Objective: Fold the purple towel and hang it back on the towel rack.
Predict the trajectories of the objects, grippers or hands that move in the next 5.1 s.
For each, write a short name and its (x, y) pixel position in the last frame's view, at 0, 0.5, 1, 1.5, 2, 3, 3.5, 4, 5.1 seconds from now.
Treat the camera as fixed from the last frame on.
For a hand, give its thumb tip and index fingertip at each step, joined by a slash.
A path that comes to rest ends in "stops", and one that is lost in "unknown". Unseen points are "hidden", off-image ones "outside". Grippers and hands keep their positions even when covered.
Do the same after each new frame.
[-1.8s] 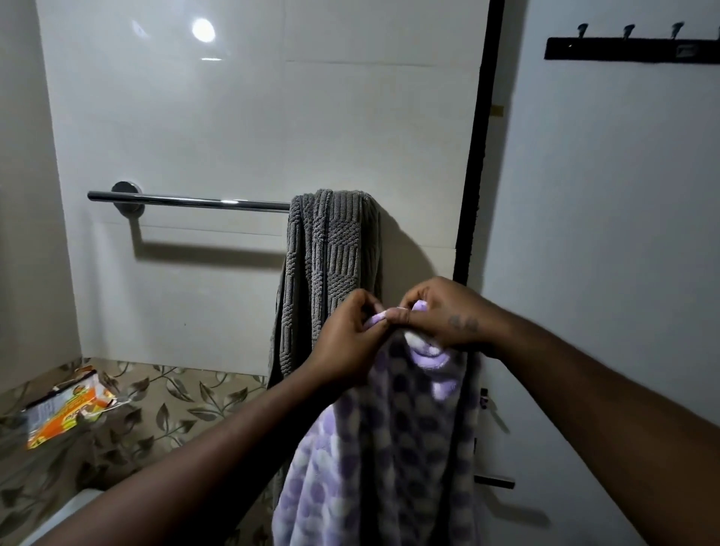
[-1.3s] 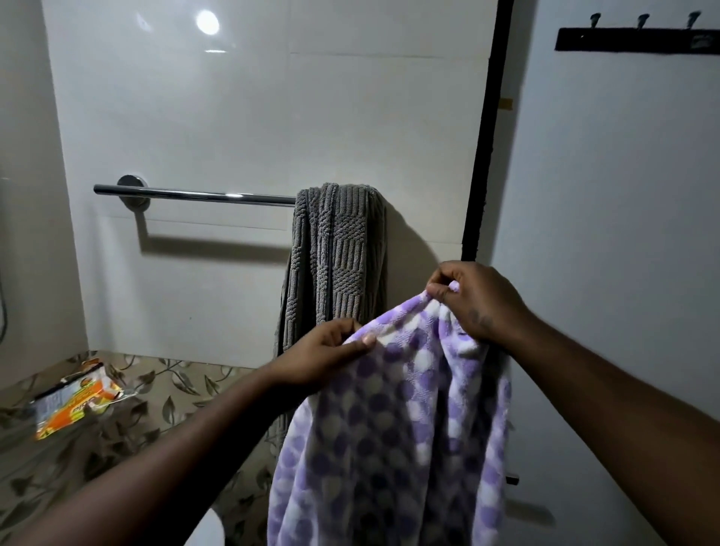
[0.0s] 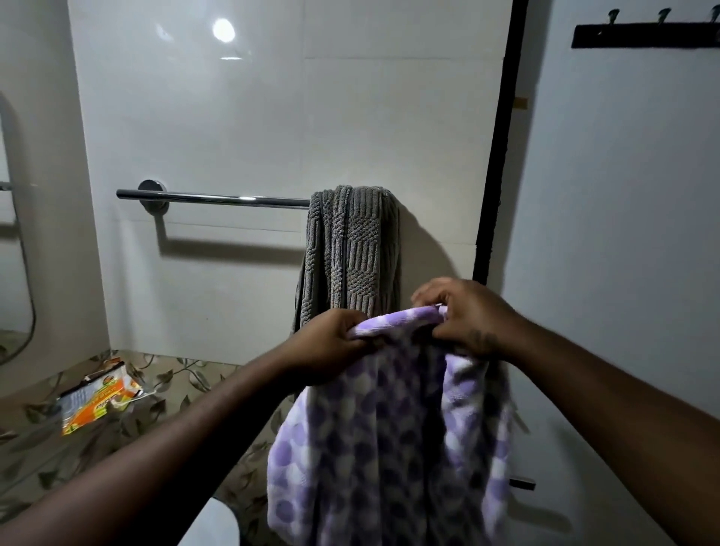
purple polka-dot towel: (388, 433) (396, 439) (418, 426) (405, 419) (386, 444) (413, 451) (405, 449) (409, 449) (466, 396)
left hand: (379, 341)/(366, 346) (389, 336)/(365, 338) (355, 357)/(335, 356) (316, 306)/(301, 327) (269, 278)/(262, 295) (413, 328)/(408, 344) (415, 336)/(408, 334) (397, 302)/(393, 312) (429, 384)/(409, 355)
right hand: (427, 331)/(411, 313) (418, 351)/(399, 324) (451, 316)/(439, 311) (444, 330)/(441, 317) (500, 316)/(504, 318) (409, 325)/(420, 323) (412, 335)/(407, 323) (422, 354)/(422, 324) (512, 241)/(518, 229)

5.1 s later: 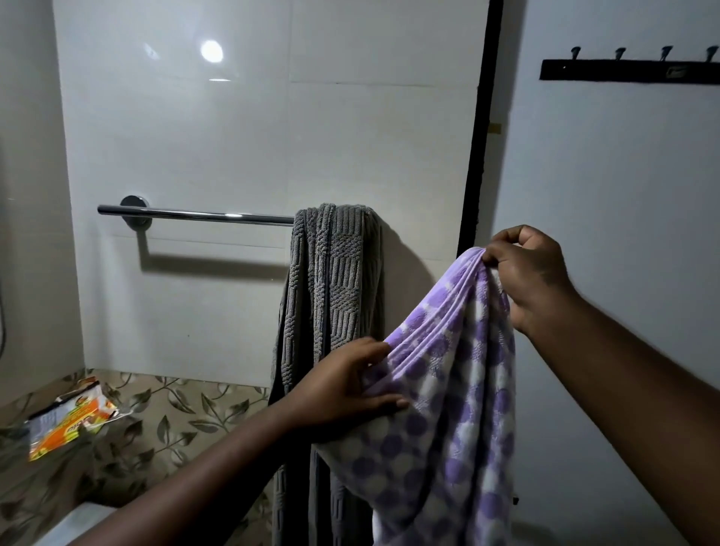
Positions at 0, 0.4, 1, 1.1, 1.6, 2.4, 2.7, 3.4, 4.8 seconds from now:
purple polka-dot towel: (444, 411) (443, 401) (441, 403) (442, 401) (450, 406) (401, 418) (380, 411) (353, 391) (400, 417)
left hand: (409, 400)/(389, 370) (345, 418)/(346, 390) (343, 400)/(337, 371) (348, 402)/(334, 376) (355, 412)/(352, 407) (310, 344)/(319, 334) (305, 301)/(303, 297) (292, 229)/(263, 239) (453, 282)/(431, 258)
right hand: (487, 259)/(491, 247) (504, 265)/(509, 252) (508, 267)/(509, 257) (508, 266)/(510, 256) (514, 275)/(515, 266) (514, 309)/(512, 298) (507, 315)/(504, 302) (493, 295)/(499, 284) (447, 273)/(450, 253)

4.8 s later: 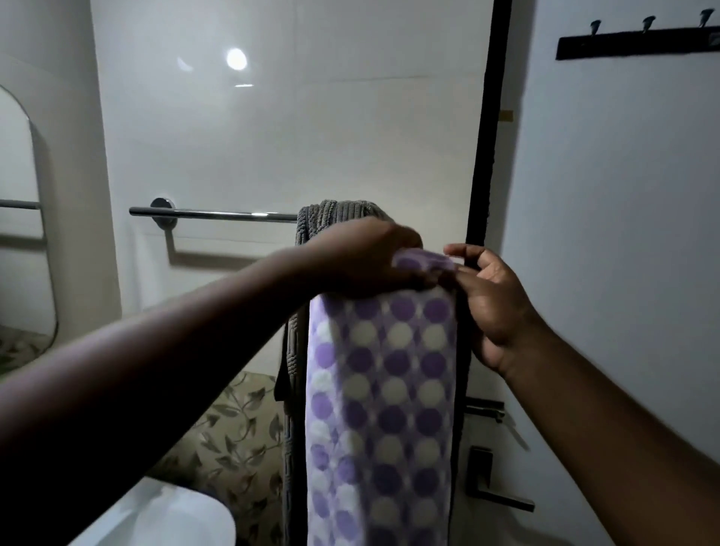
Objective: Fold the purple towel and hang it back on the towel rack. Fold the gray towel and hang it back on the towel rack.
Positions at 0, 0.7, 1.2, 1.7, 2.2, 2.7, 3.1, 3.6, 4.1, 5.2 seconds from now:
purple polka-dot towel: (382, 411) (254, 306) (139, 262) (133, 265) (103, 263) (94, 261) (92, 279) (115, 298) (152, 305) (168, 296)
gray textured towel: (332, 214) (332, 214) (332, 214) (332, 214) (332, 214) (332, 214) (332, 214) (332, 214) (332, 214) (334, 292)
left hand: (436, 277)/(420, 254) (312, 184)/(277, 207) (183, 140)/(187, 118) (234, 234)/(221, 198) (206, 232)/(201, 216) (176, 221)/(179, 219) (194, 281)/(181, 235) (186, 296)/(181, 262) (185, 296)/(186, 277) (340, 304)/(313, 268)
right hand: (436, 268)/(442, 248) (302, 285)/(292, 273) (227, 137)/(223, 126) (235, 166)/(239, 162) (142, 186)/(175, 215) (171, 197)/(181, 231) (163, 221)/(167, 196) (199, 288)/(178, 252) (226, 278)/(244, 280) (345, 266)/(381, 255)

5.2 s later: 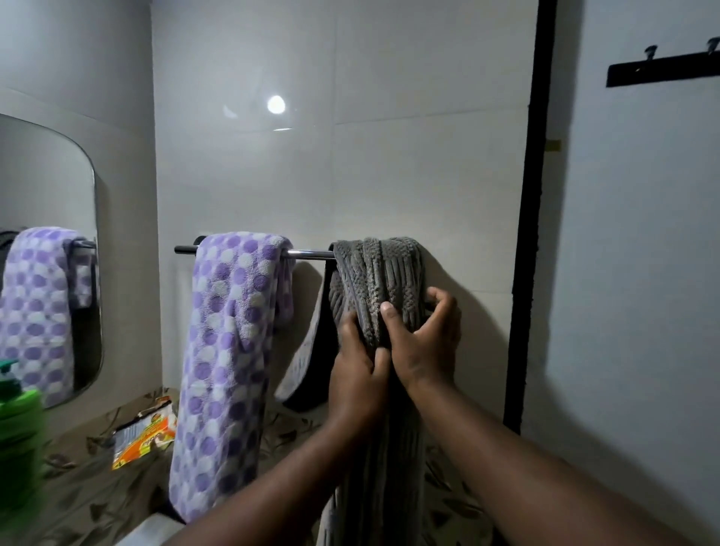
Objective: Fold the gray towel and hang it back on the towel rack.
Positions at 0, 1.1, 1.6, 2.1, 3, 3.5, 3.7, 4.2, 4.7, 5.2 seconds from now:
gray textured towel: (377, 338) (480, 460) (511, 469) (481, 461) (487, 465) (478, 448) (470, 440) (464, 429) (477, 444) (472, 456)
left hand: (381, 347)/(353, 308) (497, 405)/(477, 365) (487, 361)/(478, 350) (485, 313)/(482, 322) (502, 308)/(504, 321) (463, 286)/(439, 310) (461, 279)/(433, 310) (431, 267)/(421, 285) (478, 315)/(484, 315) (507, 354)/(502, 334)
right hand: (386, 307)/(424, 294) (513, 351)/(531, 360) (515, 351)/(515, 334) (503, 340)/(499, 334) (488, 334)/(476, 311) (488, 366)/(488, 358) (506, 329)/(498, 345) (487, 346)/(474, 361) (485, 298)/(482, 311) (468, 312)/(473, 322)

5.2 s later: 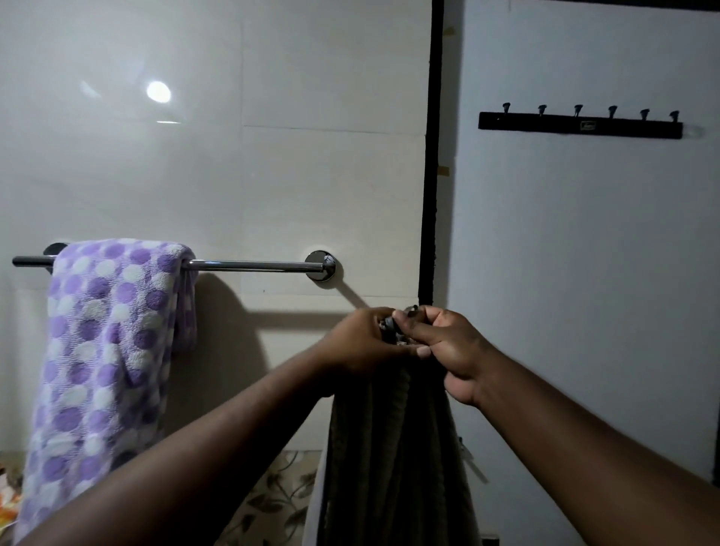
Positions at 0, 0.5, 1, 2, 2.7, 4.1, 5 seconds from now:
gray textured towel: (394, 450) (382, 435) (368, 431) (361, 427) (340, 427) (345, 452) (365, 460)
left hand: (427, 352)/(419, 334) (379, 299)/(362, 307) (355, 296)/(345, 299) (356, 313)/(352, 316) (332, 315)/(331, 313) (385, 352)/(387, 326) (359, 304)/(338, 321)
right hand: (392, 316)/(396, 326) (413, 333)/(414, 336) (395, 334)/(396, 342) (392, 321)/(394, 334) (396, 341)/(397, 350) (372, 331)/(376, 332) (369, 356)/(366, 350)

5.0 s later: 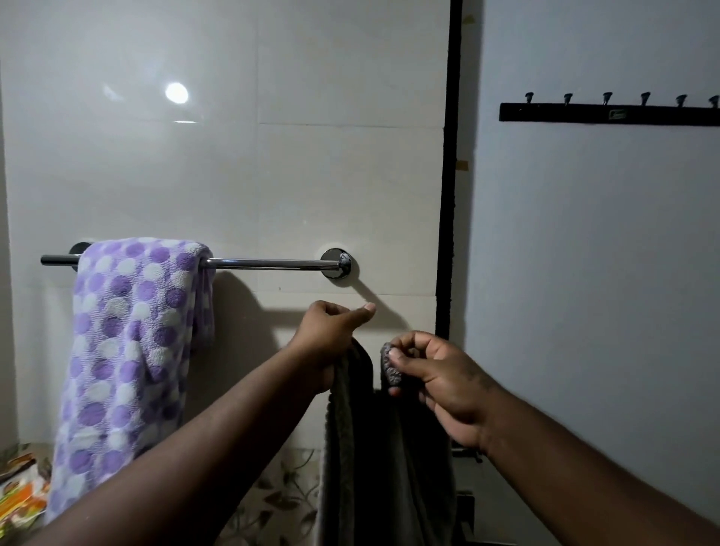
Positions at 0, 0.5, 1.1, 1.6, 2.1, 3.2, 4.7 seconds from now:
gray textured towel: (382, 462) (403, 458) (410, 472) (404, 492) (406, 465) (442, 429) (432, 442)
left hand: (376, 302)/(355, 319) (390, 359)/(388, 364) (400, 357)/(397, 361) (411, 371)/(418, 371) (410, 353)/(408, 346) (400, 354)/(397, 377) (393, 352)/(398, 332)
right hand: (386, 356)/(384, 350) (408, 355)/(407, 352) (408, 343)/(409, 348) (401, 381)/(403, 373) (420, 349)/(407, 349) (482, 286)/(476, 294) (412, 310)/(420, 313)

